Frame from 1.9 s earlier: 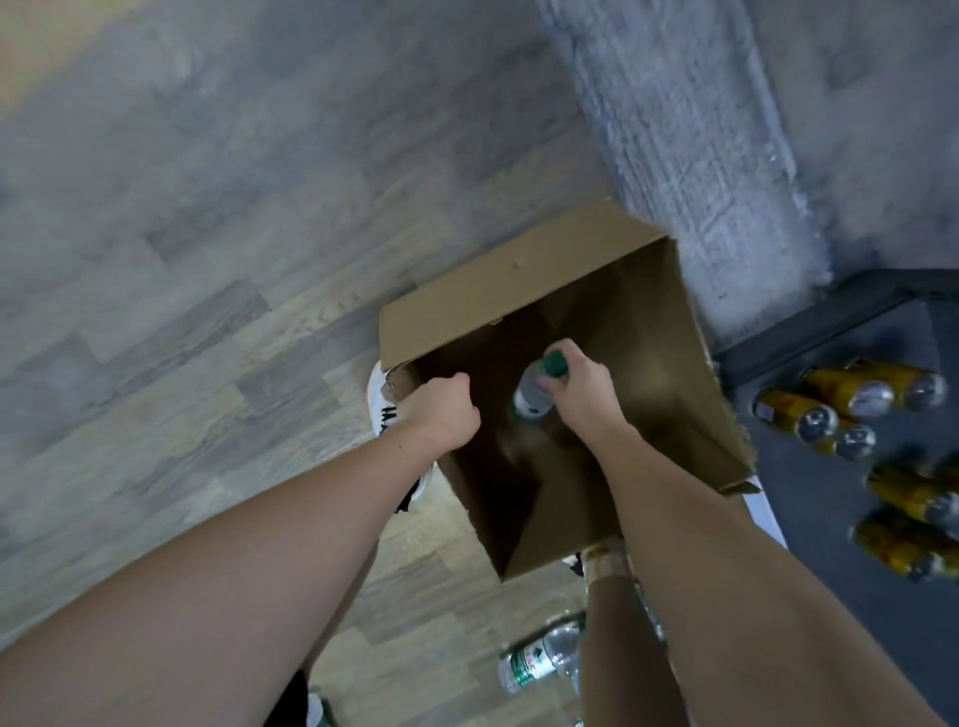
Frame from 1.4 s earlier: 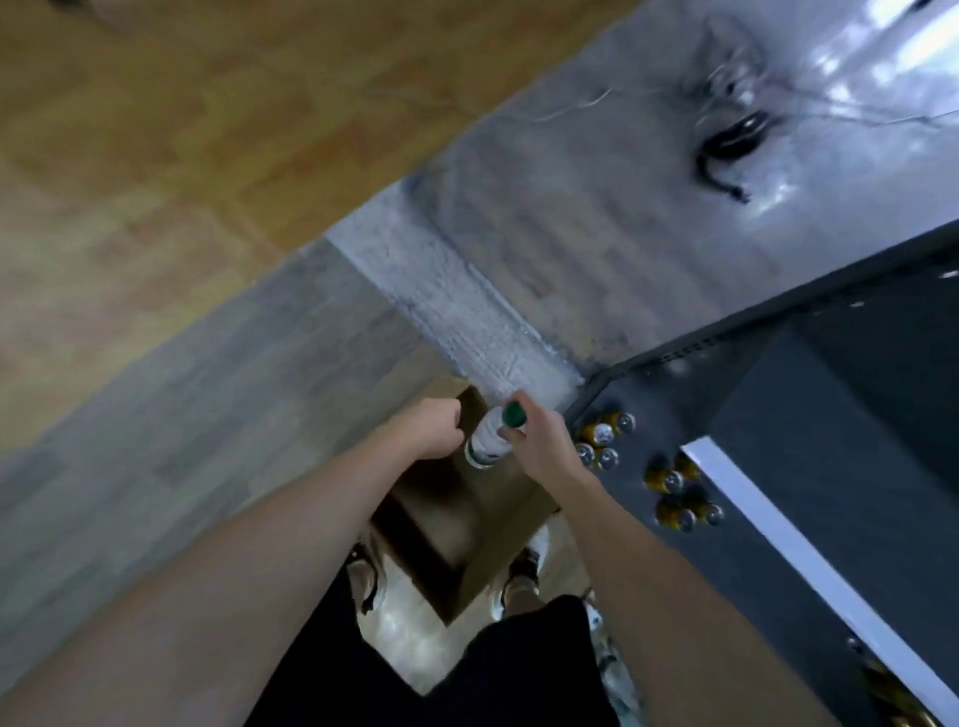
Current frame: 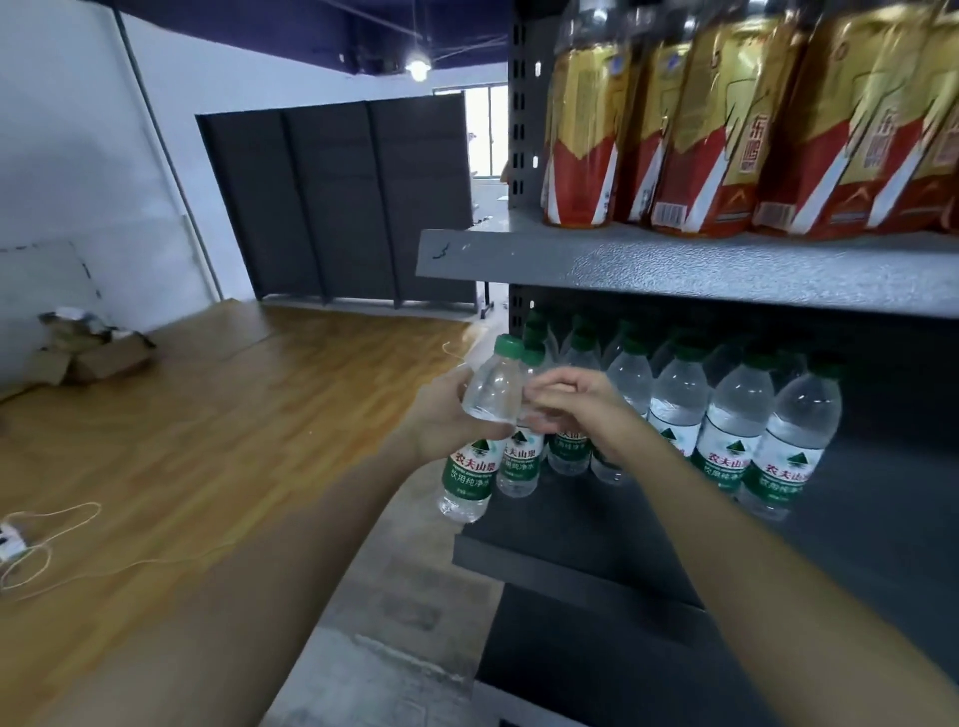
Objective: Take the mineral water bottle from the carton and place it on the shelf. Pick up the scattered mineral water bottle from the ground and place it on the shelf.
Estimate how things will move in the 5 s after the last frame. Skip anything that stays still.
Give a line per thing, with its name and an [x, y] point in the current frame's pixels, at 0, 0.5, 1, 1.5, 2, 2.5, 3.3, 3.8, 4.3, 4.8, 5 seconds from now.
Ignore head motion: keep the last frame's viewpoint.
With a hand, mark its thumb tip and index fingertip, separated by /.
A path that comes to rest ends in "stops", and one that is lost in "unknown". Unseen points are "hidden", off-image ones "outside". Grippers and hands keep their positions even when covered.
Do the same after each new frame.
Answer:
clear water bottle with green cap: [482, 430] [553, 414] [585, 417] [561, 429] [565, 423] [564, 422] [574, 417] stops
left hand: [511, 435]/[492, 397] [594, 414]/[547, 357] [620, 419]/[573, 365] [535, 433]/[517, 440] [509, 456]/[505, 458] [497, 490]/[494, 494] outside/[525, 724] outside outside outside outside
right hand: [527, 403]/[527, 396] [592, 501]/[575, 466] [564, 477]/[585, 459] [542, 484]/[556, 473] [544, 470]/[580, 448] [537, 480]/[572, 446] outside outside outside outside outside

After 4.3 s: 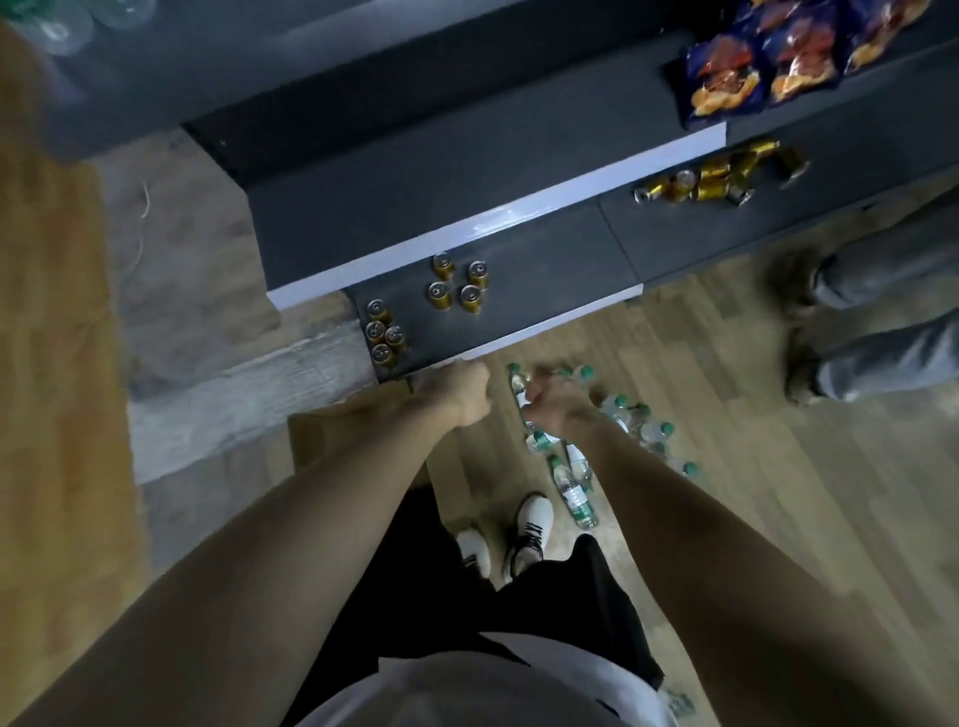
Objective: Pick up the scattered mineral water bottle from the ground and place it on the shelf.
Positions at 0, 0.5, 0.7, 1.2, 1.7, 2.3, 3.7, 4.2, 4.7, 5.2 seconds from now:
clear water bottle with green cap: [520, 391] [520, 391] [520, 391] [520, 391] [528, 396] [523, 396] outside outside outside outside
left hand: [487, 396]/[477, 399] [524, 345]/[523, 344] [538, 339]/[536, 339] [521, 363]/[518, 364] [512, 385]/[509, 385] [507, 384]/[504, 385] outside outside outside outside
right hand: [526, 408]/[532, 398] [558, 387]/[565, 383] [561, 368]/[570, 370] [531, 398]/[544, 395] [522, 408]/[540, 404] [510, 406]/[531, 404] outside outside outside outside

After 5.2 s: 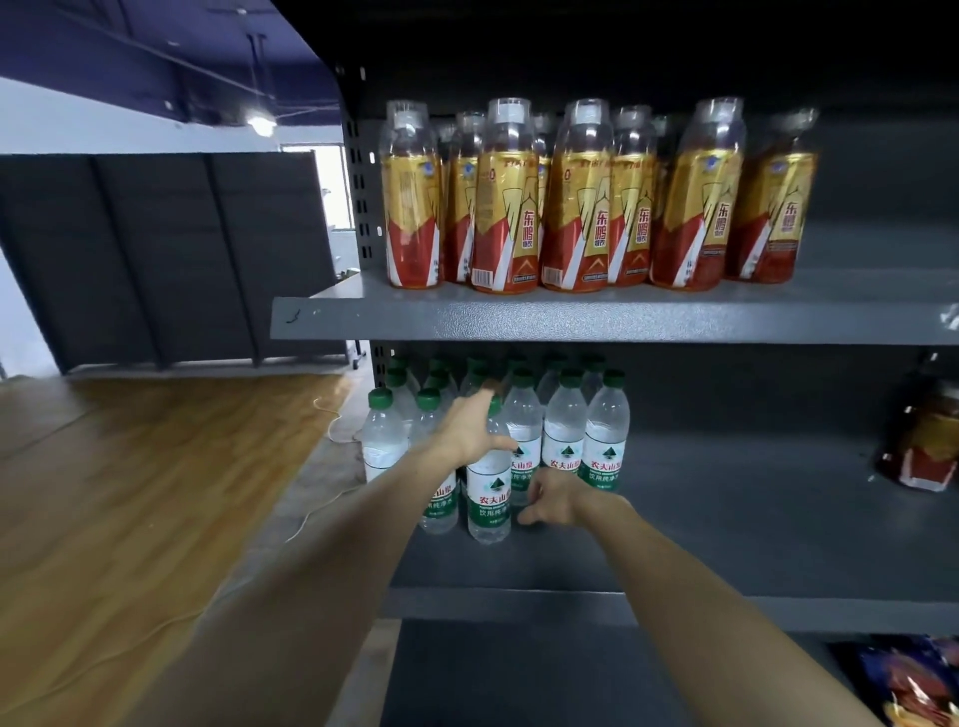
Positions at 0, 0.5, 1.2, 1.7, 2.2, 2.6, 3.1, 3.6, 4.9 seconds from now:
clear water bottle with green cap: [489, 472] [490, 475] [477, 467] [483, 453] [472, 449] stops
left hand: [521, 447]/[493, 398] [520, 450]/[515, 396] [475, 444]/[499, 388] [472, 457]/[486, 421] [563, 590]/[563, 585] outside outside outside outside
right hand: [522, 520]/[532, 505] [511, 539]/[523, 527] [511, 533]/[523, 529] [513, 538]/[529, 541] [616, 636]/[625, 651] outside outside outside outside

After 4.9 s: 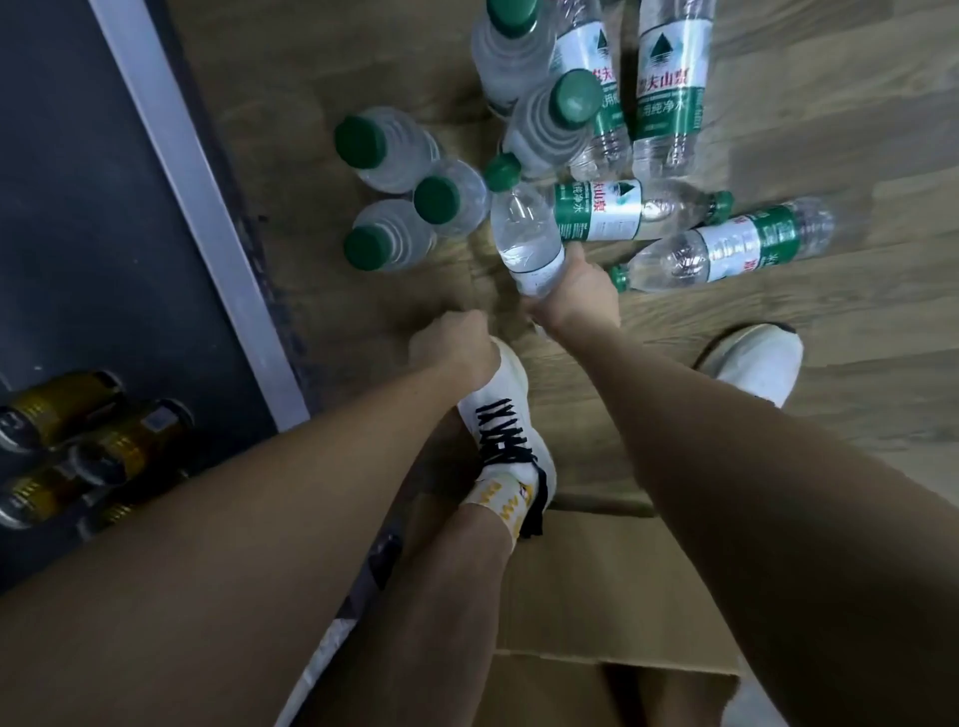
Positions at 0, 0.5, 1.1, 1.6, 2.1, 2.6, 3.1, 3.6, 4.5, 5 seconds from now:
clear water bottle with green cap: [530, 247] [582, 313] hidden hidden hidden hidden hidden hidden hidden hidden
left hand: [482, 336]/[481, 342] [489, 405]/[488, 410] unknown
right hand: [526, 303]/[562, 265] [555, 414]/[605, 330] unknown

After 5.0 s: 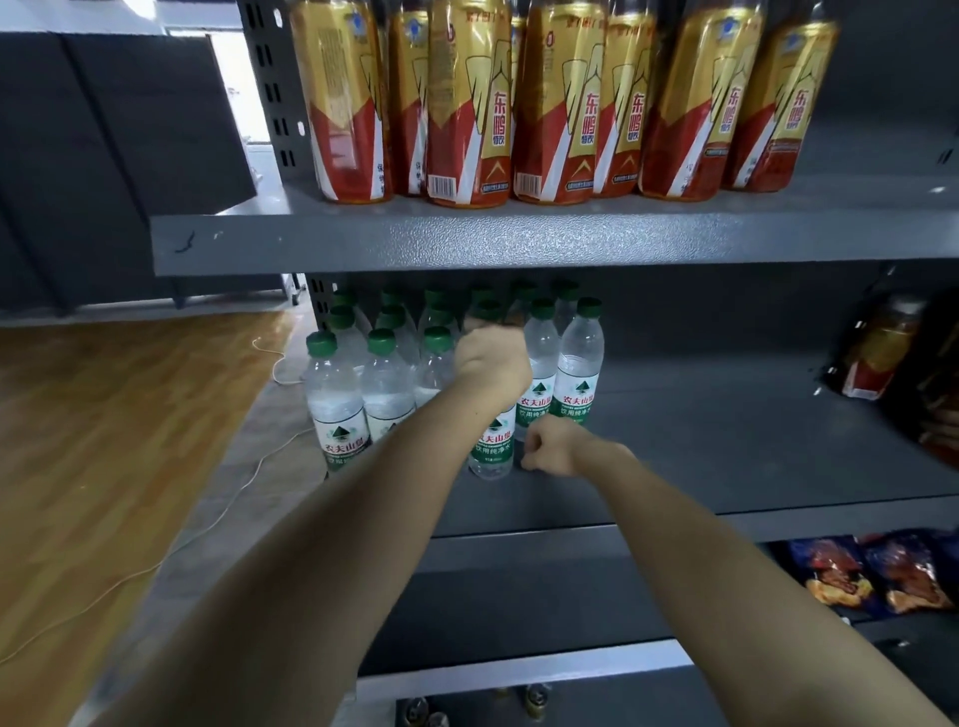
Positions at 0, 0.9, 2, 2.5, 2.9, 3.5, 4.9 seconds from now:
left hand: [500, 371]/[503, 358] [510, 439]/[515, 380] outside outside outside outside outside
right hand: [527, 464]/[530, 459] [580, 511]/[578, 512] outside outside outside outside outside

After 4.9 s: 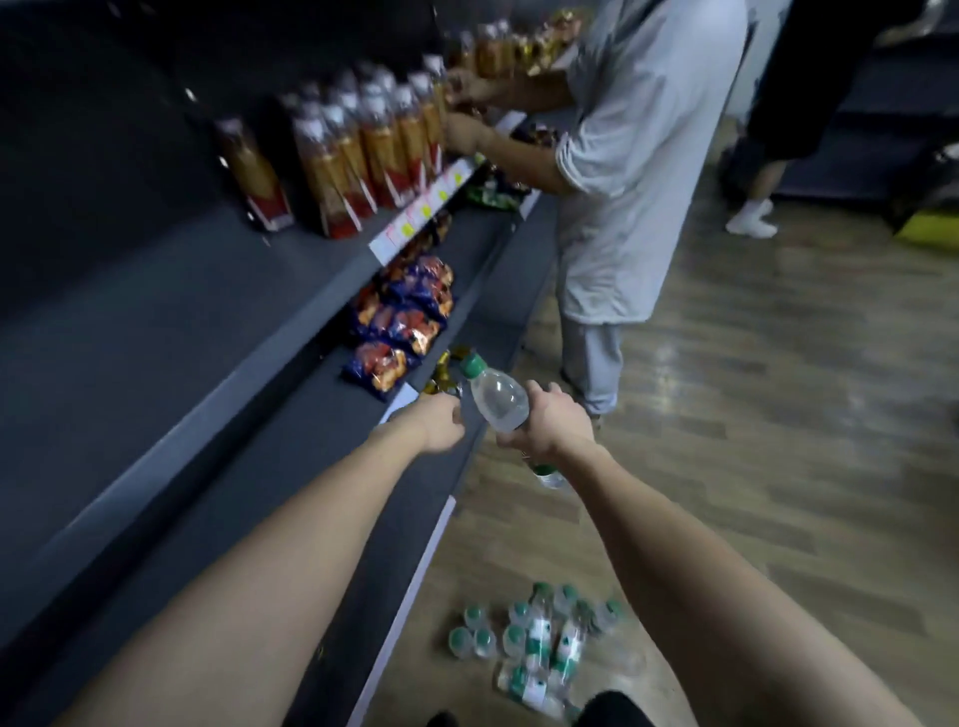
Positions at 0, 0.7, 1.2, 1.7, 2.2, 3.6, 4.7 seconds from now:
clear water bottle with green cap: [514, 420] [305, 355] outside outside outside outside outside
left hand: [459, 427]/[454, 428] [257, 342]/[231, 343] outside outside outside outside outside
right hand: [496, 437]/[524, 401] [285, 387]/[293, 333] outside outside outside outside [12, 559]/[34, 549]

